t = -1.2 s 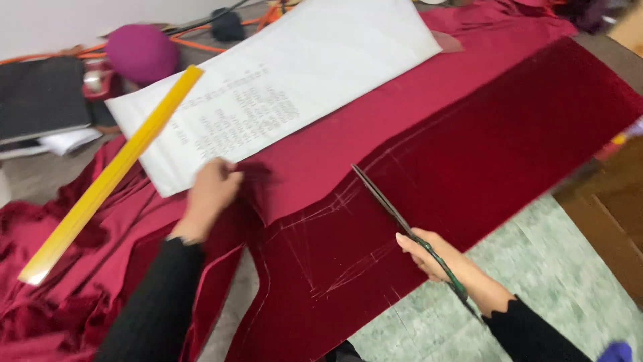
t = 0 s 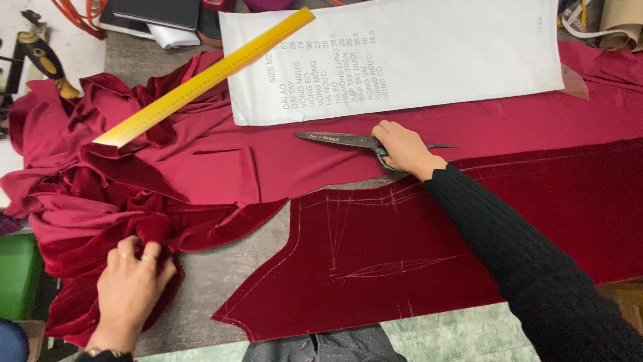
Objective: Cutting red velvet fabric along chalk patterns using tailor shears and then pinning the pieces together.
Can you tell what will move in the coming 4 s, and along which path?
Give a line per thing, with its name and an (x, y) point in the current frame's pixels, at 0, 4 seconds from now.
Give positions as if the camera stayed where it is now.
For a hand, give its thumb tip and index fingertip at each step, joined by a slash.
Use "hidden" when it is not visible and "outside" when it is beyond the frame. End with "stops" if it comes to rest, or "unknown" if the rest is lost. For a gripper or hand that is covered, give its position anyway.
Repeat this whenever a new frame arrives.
loose leftover red velvet fabric: (216, 166) (525, 121)
left hand: (170, 261)/(152, 248) (384, 140)/(387, 128)
right hand: (386, 152)/(380, 142) outside

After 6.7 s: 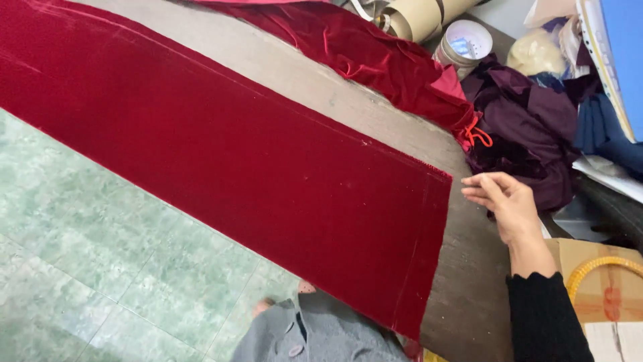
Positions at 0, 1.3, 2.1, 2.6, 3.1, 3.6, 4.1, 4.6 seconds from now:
right hand: (483, 174)/(474, 180) (435, 161)/(440, 156) (424, 157)/(428, 155) (435, 158)/(429, 153) (440, 155)/(432, 153) (388, 115)/(389, 125) (214, 72)/(224, 90) (181, 40)/(187, 54)

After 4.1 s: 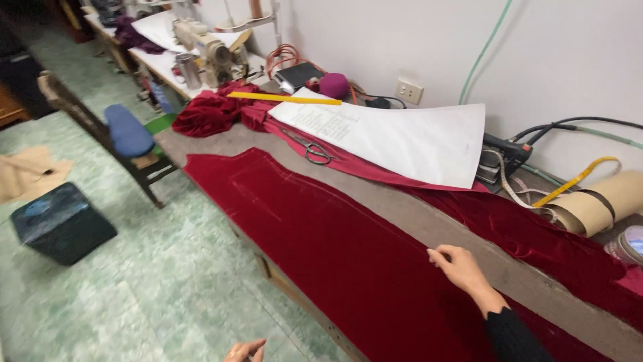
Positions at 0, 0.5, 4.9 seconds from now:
round tin with perforated lilac top: (631, 244) hidden (428, 212)
left hand: (266, 346)/(270, 338) (260, 285)/(265, 282) (310, 251)/(315, 246)
right hand: (430, 251)/(431, 265) (393, 218)/(393, 226) (436, 201)/(440, 198)

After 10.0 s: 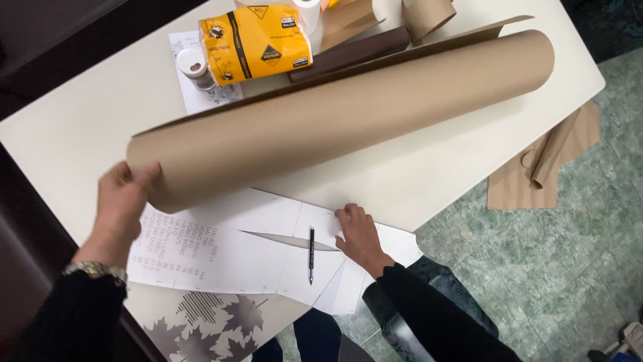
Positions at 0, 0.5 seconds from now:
long brown paper roll: (342, 116) (347, 129)
white paper bodice pattern with dart: (266, 246) (280, 218)
black pen: (311, 254) (328, 228)
left hand: (155, 162)/(150, 162) (175, 195)/(163, 190)
right hand: (338, 236)/(338, 215) (353, 191)/(353, 173)

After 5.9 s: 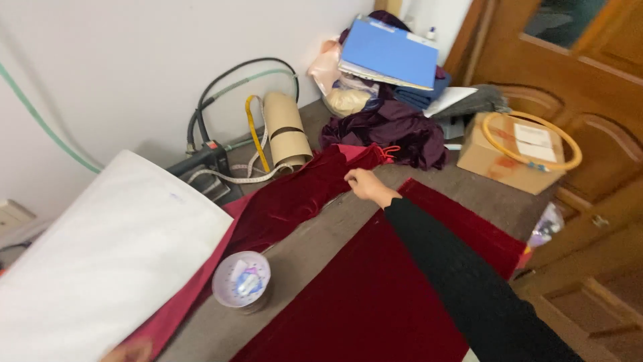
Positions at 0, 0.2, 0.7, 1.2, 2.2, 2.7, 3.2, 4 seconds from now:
loose leftover red velvet fabric: (266, 216) (266, 216) (257, 232) (275, 215) (279, 187) (284, 191) (282, 194) (266, 215)
short rolled tan paper pattern: (286, 131) (286, 131) (280, 127) (256, 132) stops
left hand: (153, 336)/(158, 330) (174, 292)/(173, 288) (181, 305)/(178, 302) (172, 330)/(168, 321) (168, 343)/(159, 335) unknown
right hand: (350, 181)/(345, 178) (347, 160)/(342, 156) (290, 147)/(300, 156) (355, 164)/(350, 164) (313, 90)/(307, 90) (324, 212)/(310, 192) (331, 154)/(327, 134) (246, 320)/(222, 258)

